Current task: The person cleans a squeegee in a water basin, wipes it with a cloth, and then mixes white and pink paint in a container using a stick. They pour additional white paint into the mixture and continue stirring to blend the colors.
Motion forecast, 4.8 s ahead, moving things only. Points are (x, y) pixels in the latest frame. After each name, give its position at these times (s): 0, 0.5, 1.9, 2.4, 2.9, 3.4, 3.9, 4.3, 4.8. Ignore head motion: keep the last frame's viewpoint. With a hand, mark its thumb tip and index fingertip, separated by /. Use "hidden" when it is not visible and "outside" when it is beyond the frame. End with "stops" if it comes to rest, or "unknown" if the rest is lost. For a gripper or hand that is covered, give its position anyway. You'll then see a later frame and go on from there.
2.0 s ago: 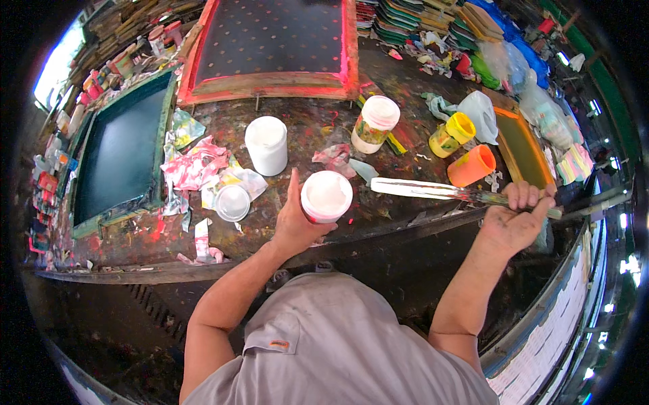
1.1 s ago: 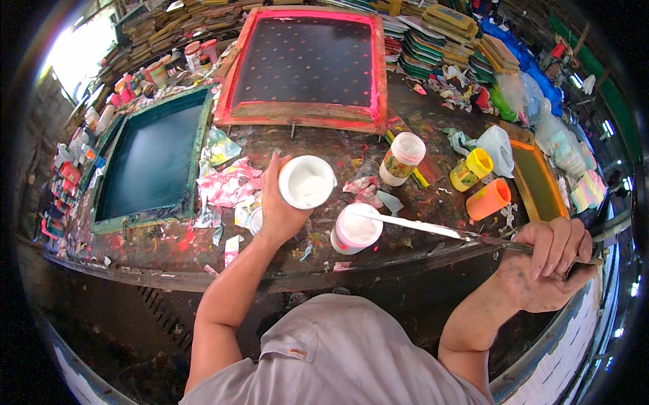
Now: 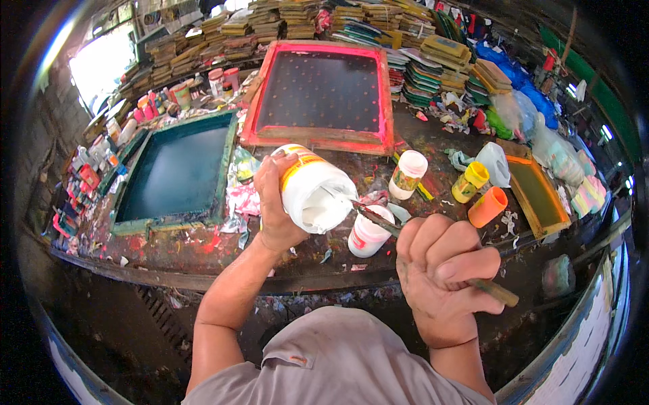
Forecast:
white paint jar with yellow label: (312, 189) (312, 156) (370, 181) (377, 162) (356, 125) (363, 148) (348, 169) (330, 179) (332, 176)
long wooden-handled paint spatula: (396, 229) (410, 203) (454, 204) (457, 197) (421, 176) (409, 204) (432, 210) (437, 176) (389, 202)
left hand: (332, 199)/(275, 160) (338, 163)/(277, 137) (361, 203)/(328, 146) (357, 182)/(316, 135) (360, 138)/(314, 105) (362, 162)/(324, 126) (336, 183)/(316, 144) (337, 201)/(303, 168) (282, 215)/(270, 183)
right hand: (461, 295)/(447, 274) (505, 228)/(480, 215) (550, 226)/(492, 223) (547, 252)/(488, 221) (502, 201)/(476, 193) (479, 226)/(468, 220) (517, 215)/(497, 212) (515, 124)/(484, 144) (406, 175)/(390, 192)

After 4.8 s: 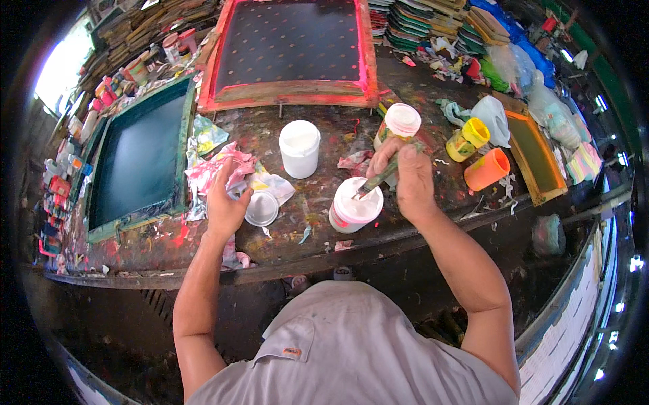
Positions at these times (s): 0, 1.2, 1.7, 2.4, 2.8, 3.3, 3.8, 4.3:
white paint jar with yellow label: (299, 149) (311, 142) (309, 154) stops
pink-stained mixing tub: (355, 206) (355, 206) (355, 206) (355, 206) (355, 206) (355, 206) (355, 206) (357, 223)
long wooden-handled paint spatula: (377, 180) (386, 172) (386, 172) (386, 172) (386, 172) (386, 172) (386, 172) (384, 201)
round white jar lid: (262, 209) (262, 209) (262, 209) (249, 199) (291, 123) (317, 144) (310, 143) (310, 143)
left hand: (251, 190)/(232, 155) (318, 161)/(276, 127) (319, 181)/(277, 146) (259, 205)/(239, 167) (301, 126)/(276, 108) (321, 162)/(321, 119) (336, 227)/(310, 177) (359, 249)/(350, 192)
right hand: (401, 146)/(379, 166) (422, 225)/(425, 216) (427, 230)/(429, 224) (426, 227)/(427, 221) (437, 233)/(438, 228) (445, 246)/(447, 241) (426, 162)/(394, 127) (415, 186)/(386, 193)

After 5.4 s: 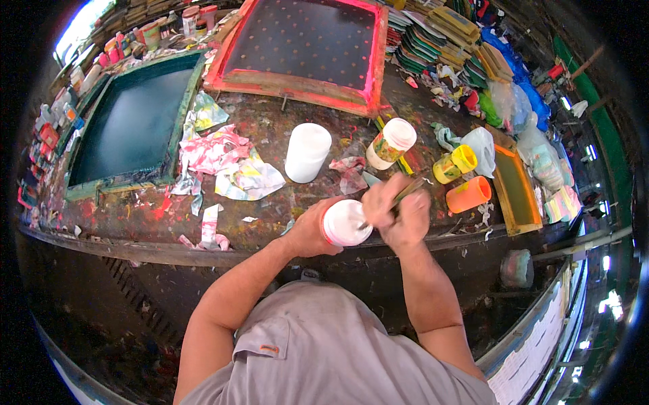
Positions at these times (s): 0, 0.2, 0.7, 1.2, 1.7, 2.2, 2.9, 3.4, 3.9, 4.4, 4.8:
pink-stained mixing tub: (345, 224) (340, 223) (345, 223) (343, 224) (339, 224) (347, 223) (344, 223) (347, 224) (329, 224) (337, 223) (339, 222)
long wooden-handled paint spatula: (390, 206) (381, 204) (405, 193) (391, 205) (382, 205) (407, 194) (401, 193) (409, 200) (379, 204) (391, 207) (390, 202)
right hand: (419, 198)/(385, 205) (415, 199)/(380, 204) (433, 194)/(396, 198) (419, 201)/(384, 212) (412, 206)/(378, 207) (437, 194)/(399, 203) (425, 191)/(396, 192) (441, 192)/(402, 206) (411, 203)/(379, 216) (416, 198)/(383, 207) (416, 206)/(381, 209)

